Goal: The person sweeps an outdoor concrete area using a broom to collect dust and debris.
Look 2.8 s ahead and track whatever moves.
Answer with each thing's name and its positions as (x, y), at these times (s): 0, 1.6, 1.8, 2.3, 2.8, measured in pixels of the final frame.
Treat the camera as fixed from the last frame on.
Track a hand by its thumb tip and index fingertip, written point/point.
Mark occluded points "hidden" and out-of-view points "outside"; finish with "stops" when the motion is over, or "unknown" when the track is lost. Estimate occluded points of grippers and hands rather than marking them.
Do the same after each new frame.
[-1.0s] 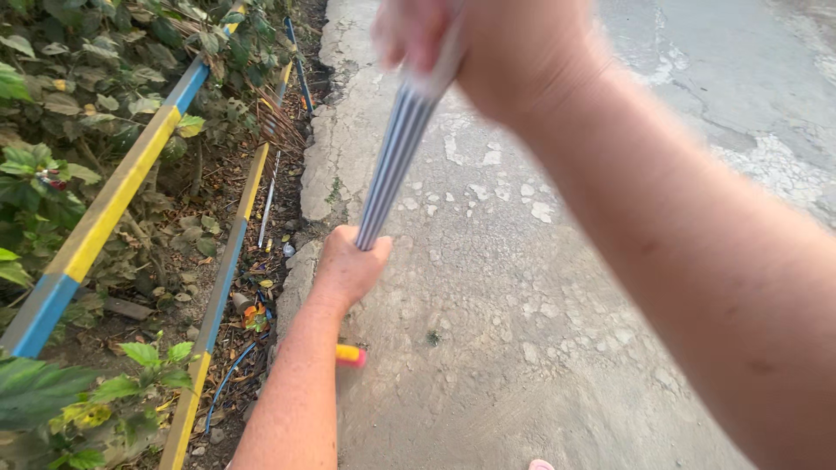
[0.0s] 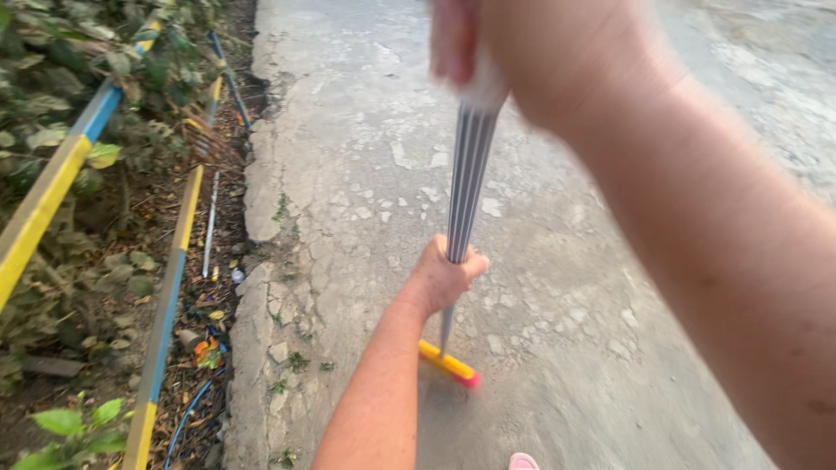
broom with striped handle and yellow-pink head: (460, 238) (568, 178) (592, 203) (617, 217) (632, 160)
left hand: (482, 262)/(467, 280) (532, 233)/(521, 243) (582, 231)/(571, 241) (585, 263)/(570, 278) (589, 210)/(583, 223)
right hand: (429, 15)/(463, 66) outside (637, 84)/(653, 116) (745, 20)/(759, 47) outside

